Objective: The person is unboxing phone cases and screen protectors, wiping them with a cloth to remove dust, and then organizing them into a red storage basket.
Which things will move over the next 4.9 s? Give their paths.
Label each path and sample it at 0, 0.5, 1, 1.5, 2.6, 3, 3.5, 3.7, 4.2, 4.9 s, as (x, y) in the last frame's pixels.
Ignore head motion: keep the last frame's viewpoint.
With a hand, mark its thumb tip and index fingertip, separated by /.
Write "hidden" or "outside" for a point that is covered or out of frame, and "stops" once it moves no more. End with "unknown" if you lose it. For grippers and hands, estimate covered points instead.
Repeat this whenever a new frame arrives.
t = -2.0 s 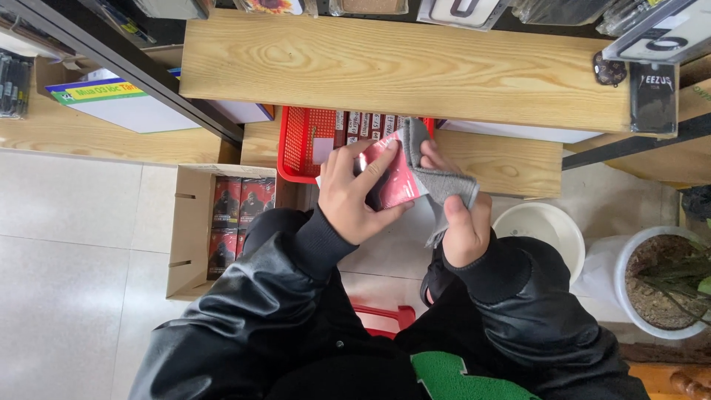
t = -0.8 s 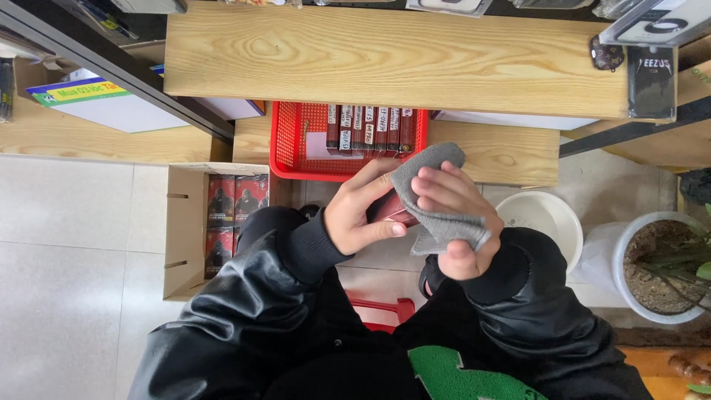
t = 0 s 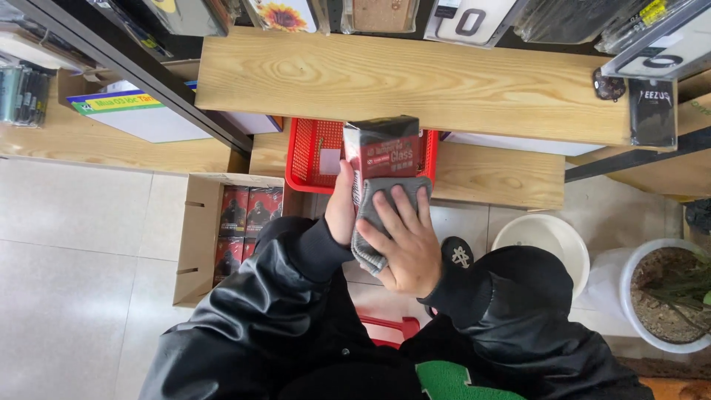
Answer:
red and black screen protector box: (386, 172) (412, 230) (387, 181) (410, 228) (412, 230) (416, 211) (412, 222) (409, 223) (417, 207) (404, 207)
gray cleaning cloth: (387, 220) (444, 159) (384, 227) (453, 171) (448, 182) (474, 182) (445, 201) (444, 205) (472, 183) (440, 206)
left hand: (349, 156)/(397, 152) (420, 198)/(432, 173) (354, 158)/(409, 164) (411, 216)/(427, 164) (416, 241)/(426, 177) (414, 236)/(420, 166) (426, 246)/(429, 174) (424, 244)/(427, 177) (420, 239)/(421, 167) (424, 236)/(418, 172)
right hand: (364, 262)/(353, 224) (467, 167)/(453, 128) (367, 281)/(356, 232) (479, 180)/(452, 137) (474, 209)/(432, 175) (507, 189)/(463, 156) (478, 243)/(435, 198) (478, 241)/(432, 200) (498, 179)/(460, 152) (471, 238)/(429, 196)

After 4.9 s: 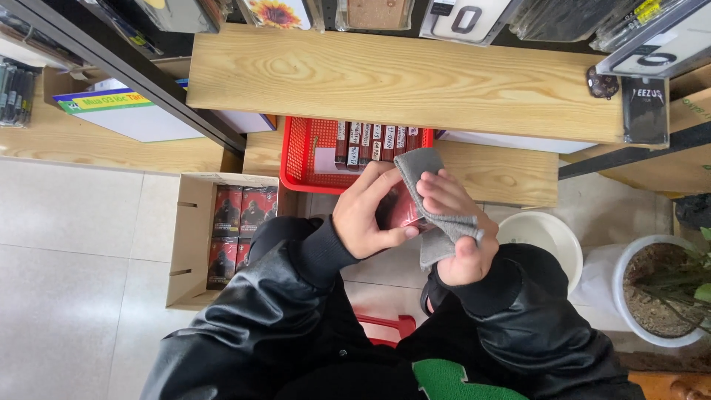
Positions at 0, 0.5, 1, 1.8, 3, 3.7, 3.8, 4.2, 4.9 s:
red and black screen protector box: (400, 209) (392, 207) (379, 177) (403, 224) (393, 211) (360, 177) (370, 174) (395, 239) (388, 222)
gray cleaning cloth: (437, 209) (450, 183) (378, 231) (429, 193) (434, 211) (371, 230) (374, 220) (413, 180) (440, 210)
left hand: (420, 239)/(414, 174) (380, 210)/(396, 142) (350, 172)/(375, 133) (413, 218)/(414, 163) (411, 235)/(399, 180) (323, 151)/(342, 114) (339, 161)/(362, 123) (393, 197)/(406, 159) (374, 177)/(390, 149)
right hand: (467, 241)/(425, 199) (484, 162)/(448, 145) (352, 284)/(353, 224) (447, 231)/(420, 180) (473, 254)/(424, 193) (355, 284)/(344, 233) (357, 272)/(353, 219) (413, 214)/(419, 152) (464, 248)/(419, 179)

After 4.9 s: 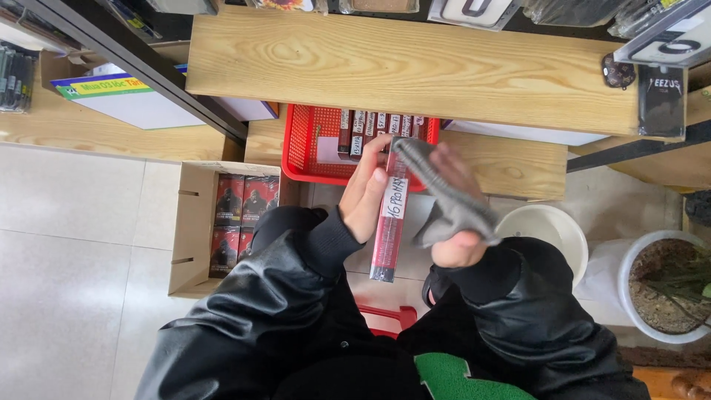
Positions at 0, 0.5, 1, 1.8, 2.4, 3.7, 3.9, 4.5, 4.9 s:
red and black screen protector box: (391, 211) (383, 248) (378, 188) (377, 182) (387, 200) (395, 192) (372, 173) (375, 167) (393, 224)
gray cleaning cloth: (447, 200) (400, 214) (372, 259) (443, 182) (424, 168) (448, 168) (369, 227) (374, 218) (424, 164)
left hand: (378, 164)/(395, 135) (390, 173)/(397, 154) (351, 138)/(356, 126) (354, 136)/(344, 121) (394, 169)/(367, 138) (374, 162)/(384, 111) (334, 134)/(362, 104) (328, 138)/(364, 115) (383, 162)/(409, 142)
right hand: (471, 240)/(425, 167) (415, 284)/(377, 226) (392, 336)/(352, 283) (482, 201)/(478, 184) (423, 201)/(421, 142) (459, 195)/(446, 141) (359, 282)/(341, 235) (353, 275)/(339, 226) (433, 179)/(420, 128)

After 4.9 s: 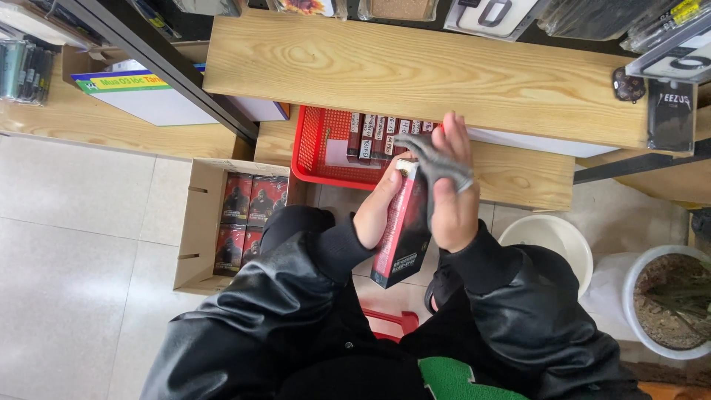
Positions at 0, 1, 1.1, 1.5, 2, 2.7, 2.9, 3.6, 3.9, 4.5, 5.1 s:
red and black screen protector box: (403, 226) (407, 227) (387, 203) (384, 238) (363, 177) (381, 188) (357, 166) (407, 229) (384, 207) (378, 237) (401, 218)
gray cleaning cloth: (438, 167) (453, 164) (447, 176) (392, 202) (363, 249) (425, 210) (372, 238) (437, 177) (455, 193) (404, 203) (499, 177)
left hand: (396, 164)/(422, 146) (405, 174)/(421, 147) (376, 150)/(391, 130) (372, 152)/(389, 142) (336, 126)/(354, 121) (358, 130)/(365, 122) (323, 118)/(331, 111) (430, 201)/(415, 157) (385, 172)/(390, 136) (370, 178)/(420, 145) (423, 224)/(417, 138)
right hand: (446, 182)/(435, 131) (483, 156)/(453, 120) (473, 194)/(445, 151) (396, 255)/(373, 206) (374, 315)/(345, 262) (440, 254)/(421, 207) (370, 288)/(360, 231) (452, 206)/(443, 151) (490, 212)/(486, 190) (376, 255)/(381, 201) (462, 218)/(434, 169)

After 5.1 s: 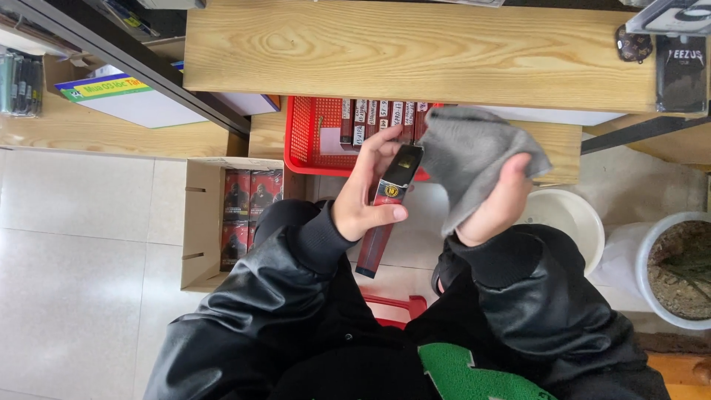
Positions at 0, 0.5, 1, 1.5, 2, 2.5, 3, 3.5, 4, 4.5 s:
red and black screen protector box: (387, 209) (389, 208) (390, 185) (355, 138) (355, 129) (357, 134) (377, 143) (357, 126) (358, 134) (331, 115)
gray cleaning cloth: (478, 161) (430, 184) (449, 160) (430, 183) (434, 188) (439, 188) (463, 173) (461, 165) (444, 177) (413, 190)
left hand: (408, 214)/(398, 124) (406, 251)/(388, 118) (387, 228)/(371, 109) (332, 137)/(313, 98) (392, 158)/(379, 120) (388, 158)/(381, 125) (403, 168)/(385, 128) (363, 153)/(378, 134) (383, 157)/(372, 122) (350, 145)/(353, 113)
right hand: (440, 208)/(411, 157) (449, 227)/(407, 177) (478, 146)/(444, 130) (450, 172)/(424, 137) (443, 181)/(446, 141) (450, 186)/(444, 157) (464, 158)/(458, 133) (508, 157)/(468, 127) (431, 179)/(442, 138) (455, 163)/(423, 152)

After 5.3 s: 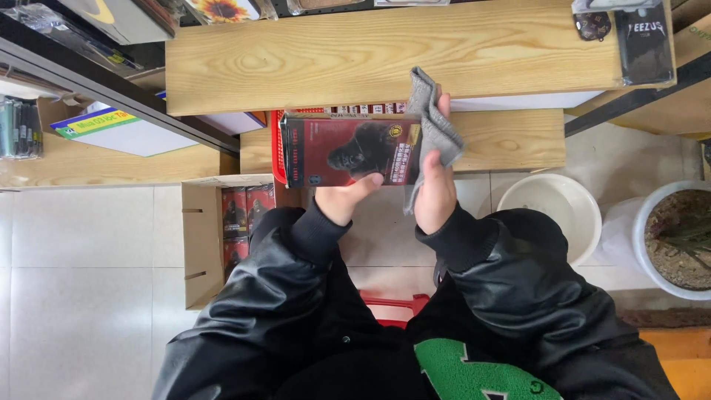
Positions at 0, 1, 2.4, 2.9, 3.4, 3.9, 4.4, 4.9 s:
red and black screen protector box: (351, 149) (334, 137) (386, 118) (374, 112) (374, 106) (379, 109) (365, 106) (358, 112)
gray cleaning cloth: (433, 128) (502, 55) stops
left hand: (376, 177)/(360, 139) (355, 158)/(337, 130) (378, 142)/(366, 112) (385, 147)/(355, 75) (376, 143)/(354, 72) (381, 147)/(378, 84) (366, 131)/(347, 64) (379, 110)/(333, 78)
right hand: (439, 150)/(447, 98) (522, 56)/(518, 56) (418, 107)/(422, 62) (392, 113)/(402, 98) (415, 89)/(410, 91) (421, 102)/(422, 66) (374, 144)/(375, 127) (381, 143)/(384, 128)

